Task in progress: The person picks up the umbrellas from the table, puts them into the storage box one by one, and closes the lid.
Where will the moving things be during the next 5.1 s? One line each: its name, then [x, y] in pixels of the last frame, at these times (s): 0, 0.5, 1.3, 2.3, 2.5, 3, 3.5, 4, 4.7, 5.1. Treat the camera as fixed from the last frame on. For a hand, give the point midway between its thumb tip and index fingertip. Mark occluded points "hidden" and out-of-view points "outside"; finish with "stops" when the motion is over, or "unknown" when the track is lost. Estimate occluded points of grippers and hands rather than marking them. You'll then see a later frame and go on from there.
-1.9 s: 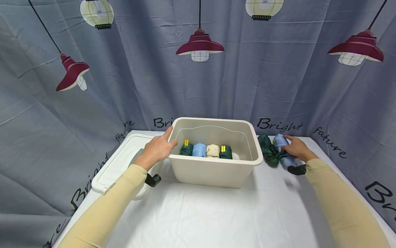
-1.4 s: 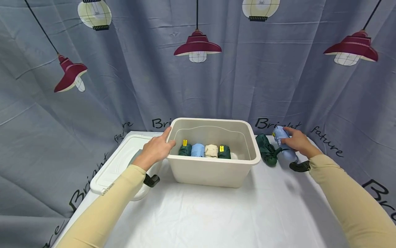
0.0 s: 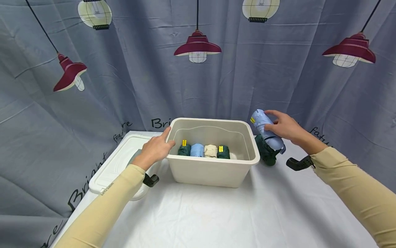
light blue folded umbrella: [267, 130] [257, 129] [243, 135] [237, 143] [237, 144] [235, 149] stops
right hand: [269, 120] [257, 120] [241, 130] [237, 143] [238, 144] [239, 149] [236, 152] [235, 152] [231, 141] [236, 134]

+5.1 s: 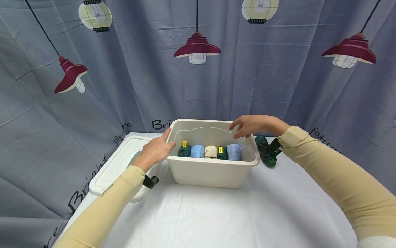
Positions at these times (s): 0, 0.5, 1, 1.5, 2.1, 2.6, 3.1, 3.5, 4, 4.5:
right hand: [236, 134] [247, 125] [259, 120] [268, 122] [272, 131] [272, 137] [269, 143] stops

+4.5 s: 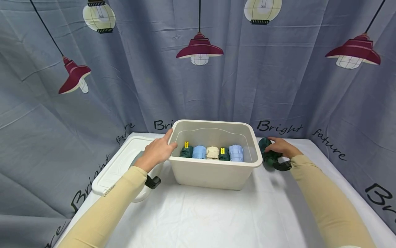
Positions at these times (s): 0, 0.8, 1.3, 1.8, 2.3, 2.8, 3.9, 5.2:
dark green folded umbrella: [269, 152] [270, 137] [266, 130] [257, 125] [241, 132] [232, 139] [220, 151] [219, 149]
right hand: [273, 144] [276, 128] [271, 120] [259, 114] [239, 122] [229, 133] [219, 151] [235, 133]

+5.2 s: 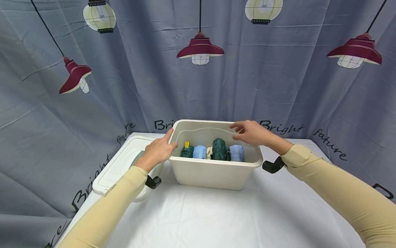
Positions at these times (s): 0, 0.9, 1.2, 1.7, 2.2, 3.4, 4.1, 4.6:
white box lid with gray handle: [130, 167] [130, 167] [130, 167] [130, 167] [130, 167] [136, 164] [134, 156] [135, 140]
left hand: [179, 134] [179, 135] [178, 133] [161, 135] [146, 145] [141, 160] [137, 152] [137, 135]
right hand: [236, 133] [256, 136] stops

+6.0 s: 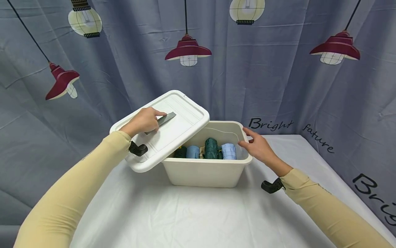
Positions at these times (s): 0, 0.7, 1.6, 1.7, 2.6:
white box lid with gray handle: [160, 127] [183, 130] [193, 137] [193, 137] [197, 136]
left hand: [165, 121] [186, 124] [194, 132] [192, 131] [167, 139]
right hand: [247, 134] [248, 129] [234, 148] stops

